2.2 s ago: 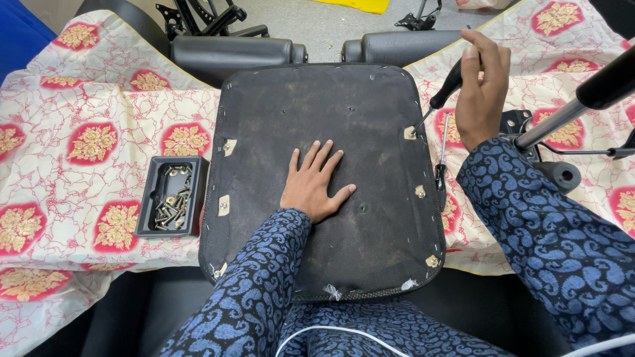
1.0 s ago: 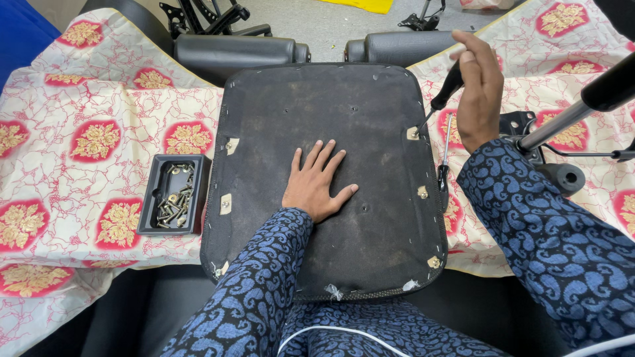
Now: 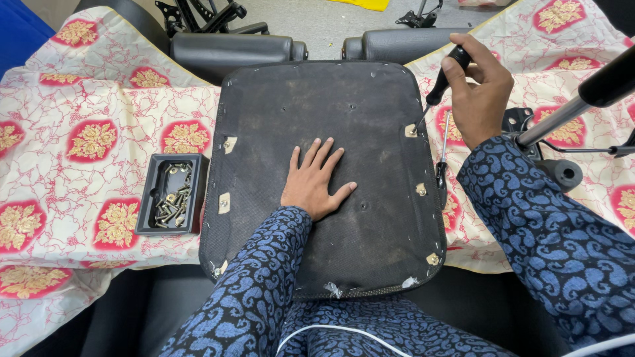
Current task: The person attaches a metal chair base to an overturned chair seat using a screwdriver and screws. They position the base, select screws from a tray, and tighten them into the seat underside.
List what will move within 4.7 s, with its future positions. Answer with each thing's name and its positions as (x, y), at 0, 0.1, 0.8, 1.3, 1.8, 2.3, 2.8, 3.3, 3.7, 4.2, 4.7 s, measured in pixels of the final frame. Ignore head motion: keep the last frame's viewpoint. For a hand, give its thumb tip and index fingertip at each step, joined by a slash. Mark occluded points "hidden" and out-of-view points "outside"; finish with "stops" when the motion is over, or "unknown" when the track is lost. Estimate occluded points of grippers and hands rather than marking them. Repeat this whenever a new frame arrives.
large black-handled screwdriver: (440, 88) (441, 88) (438, 89) (438, 92) (491, 94) (470, 161) (460, 173) (458, 181) stops
metal chair base with gas cylinder and mounting plate: (538, 131) (538, 131) (538, 131) (538, 131) (538, 131) (538, 131) (538, 131) (538, 131) (538, 131) (547, 137) (567, 128)
left hand: (356, 186)/(340, 149) (355, 186)/(340, 149) (355, 186)/(340, 149) (354, 186)/(339, 149) (354, 184)/(338, 147) (353, 184)/(337, 146) (353, 184)/(337, 146) (350, 183)/(336, 146) (379, 170)/(366, 142) (502, 160)/(486, 131) (545, 108)/(523, 84)
right hand: (445, 63)/(453, 38) (444, 64)/(454, 40) (450, 63)/(459, 29) (438, 71)/(453, 47) (533, 90)/(544, 90) (487, 174)/(493, 173) (468, 190)/(479, 186) (498, 194)/(501, 197) (526, 200)/(541, 207) (503, 158)/(562, 153) (502, 162)/(540, 154)

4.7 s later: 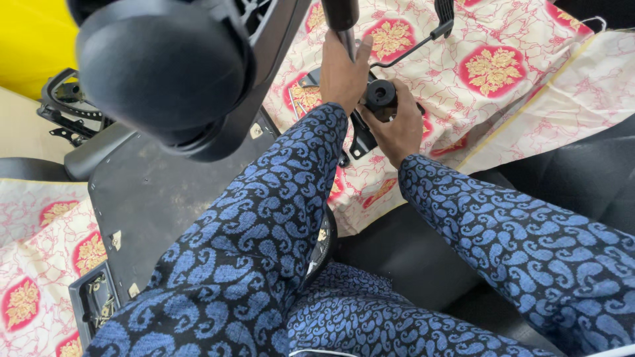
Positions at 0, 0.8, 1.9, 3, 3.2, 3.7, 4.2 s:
metal chair base with gas cylinder and mounting plate: (352, 64) (365, 59) (303, 52) (168, 148) (170, 151) (191, 156) (179, 166)
left hand: (366, 41)/(341, 29) (371, 32)/(356, 16) (318, 9)/outside (167, 124)/(144, 110) (165, 126)/(144, 112) (211, 227)/(187, 208) (218, 238)/(198, 223)
right hand: (360, 108)/(387, 83) (363, 110)/(390, 89) (307, 113)/(342, 81) (175, 207)/(198, 171) (175, 208)/(198, 173) (266, 191)/(250, 160) (196, 224)/(191, 183)

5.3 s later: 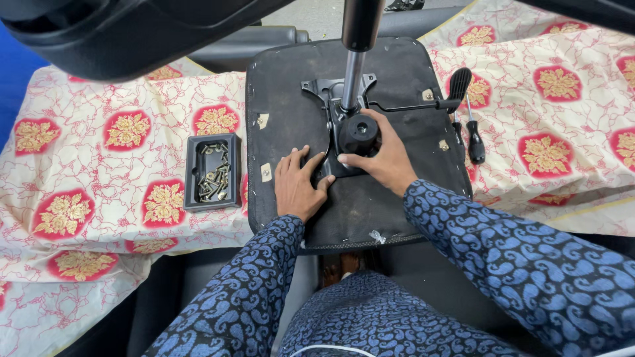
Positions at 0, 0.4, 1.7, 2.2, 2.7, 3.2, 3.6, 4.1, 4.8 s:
left hand: (330, 179)/(320, 154) (329, 177)/(320, 159) (327, 177)/(320, 158) (326, 176)/(320, 157) (326, 176)/(320, 157) (329, 176)/(322, 156) (329, 176)/(322, 156) (330, 175)/(323, 157) (250, 168)/(238, 157)
right hand: (345, 161)/(363, 118) (382, 175)/(394, 147) (382, 173)/(394, 151) (381, 173)/(394, 152) (384, 173)/(393, 151) stops

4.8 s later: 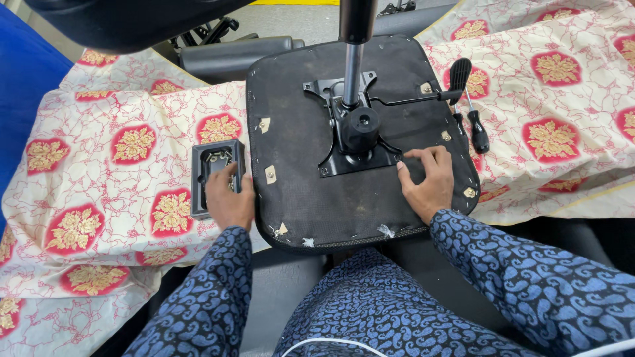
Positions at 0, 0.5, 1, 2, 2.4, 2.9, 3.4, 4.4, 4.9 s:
brass-coloured screw: hidden hidden hidden hidden hidden hidden hidden (214, 173) (250, 170)
left hand: (248, 176)/(236, 166) (232, 200)/(219, 184) (227, 197)/(217, 186) (213, 204)/(208, 184) (210, 204)/(208, 184) (218, 203)/(220, 184) (223, 190)/(218, 183) (213, 169)/(215, 171) (250, 174)/(253, 173)
right hand: (398, 167)/(405, 156) (290, 200)/(283, 187) (244, 202)/(228, 190) (236, 185)/(226, 183) (234, 186)/(229, 187) (235, 164)/(228, 166) (233, 160)/(225, 161) (215, 174)/(209, 166) (248, 172)/(245, 165)

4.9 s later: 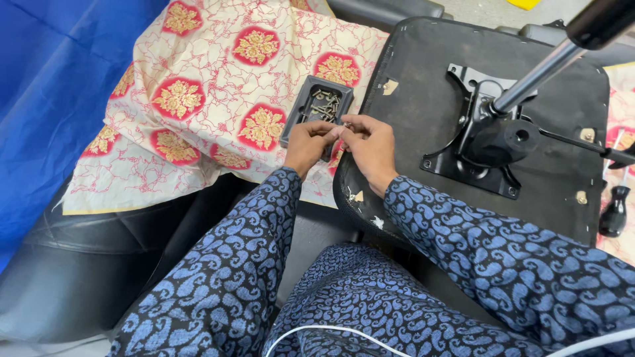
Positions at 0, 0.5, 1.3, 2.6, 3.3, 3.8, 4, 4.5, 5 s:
large black-handled screwdriver: (615, 214) (615, 214) (615, 214) (614, 199) (627, 183) outside outside outside outside
brass-coloured screw: (342, 127) (456, 181) (504, 202) (505, 192) stops
left hand: (339, 130)/(341, 131) (437, 181)/(437, 176) (490, 207)/(494, 192) (506, 199)/(495, 193) (505, 199)/(495, 195) (505, 197)/(496, 192) (504, 198)/(494, 192) stops
right hand: (342, 129)/(342, 120) (464, 181)/(469, 172) (511, 201)/(515, 194) (602, 209)/(604, 222) (634, 189)/(634, 199) outside outside outside outside

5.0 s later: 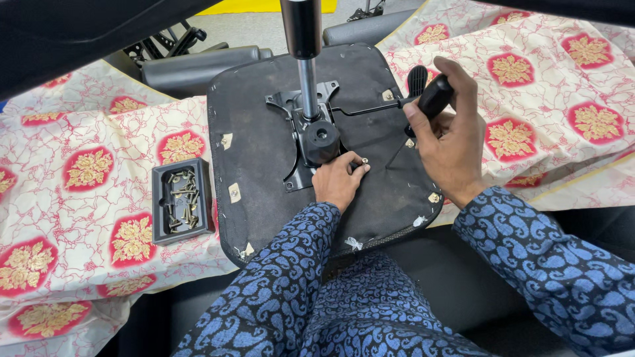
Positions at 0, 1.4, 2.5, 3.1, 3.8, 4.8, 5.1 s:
large black-handled screwdriver: (423, 112) (402, 92) (390, 91) (396, 94) (398, 103) (391, 99) (388, 98)
right hand: (411, 106)/(445, 63) (396, 79)/(432, 33) (382, 96)/(398, 45) (396, 96)/(405, 49) (395, 99)/(410, 53) (381, 93)/(394, 53) (394, 87)/(399, 46)

